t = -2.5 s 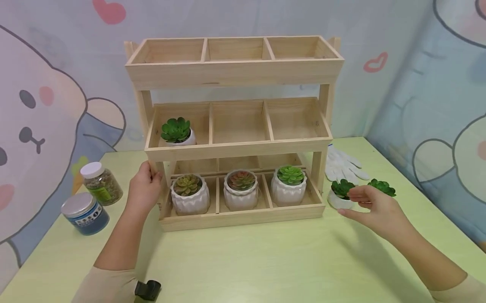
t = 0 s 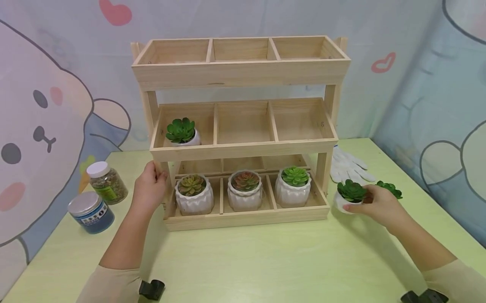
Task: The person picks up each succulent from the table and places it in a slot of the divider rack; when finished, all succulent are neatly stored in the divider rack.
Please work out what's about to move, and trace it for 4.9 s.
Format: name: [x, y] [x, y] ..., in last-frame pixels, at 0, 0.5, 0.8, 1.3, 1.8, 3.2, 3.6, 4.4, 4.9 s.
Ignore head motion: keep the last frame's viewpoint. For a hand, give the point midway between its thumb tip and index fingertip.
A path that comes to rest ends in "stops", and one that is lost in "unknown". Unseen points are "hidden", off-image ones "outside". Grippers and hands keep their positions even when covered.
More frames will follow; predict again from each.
green succulent in white pot: [350, 195] [344, 193] [328, 196] [298, 194] [263, 176] [242, 123] [241, 124] [242, 127] [244, 130]
right hand: [342, 196] [337, 194] [321, 197] [293, 196] [261, 180] [243, 130] [242, 130] [242, 129] [245, 132]

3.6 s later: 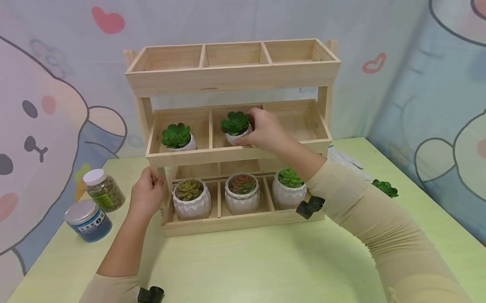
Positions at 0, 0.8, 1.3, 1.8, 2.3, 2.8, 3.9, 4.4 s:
right hand: [238, 133] [238, 133] [241, 135] [262, 143] [297, 157] [326, 160] [375, 170] [380, 178]

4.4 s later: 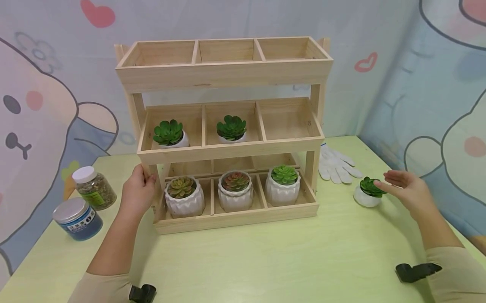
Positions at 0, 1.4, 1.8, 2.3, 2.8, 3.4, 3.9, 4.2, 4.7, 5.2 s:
green succulent in white pot: [370, 192] [371, 191] [370, 187] [357, 183] [339, 177] [322, 149] [311, 119] [300, 116] [292, 119] [289, 122]
right hand: [371, 175] [358, 191] [357, 187] [344, 186] [328, 180] [313, 155] [302, 128] [293, 122] [285, 125] [283, 127]

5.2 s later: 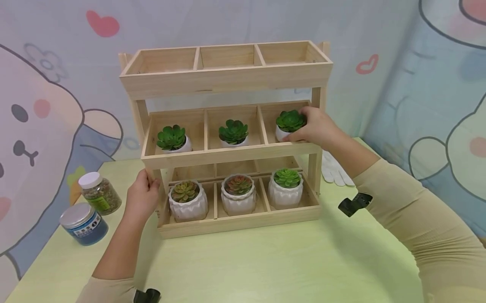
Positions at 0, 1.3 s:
right hand: [284, 130] [295, 129]

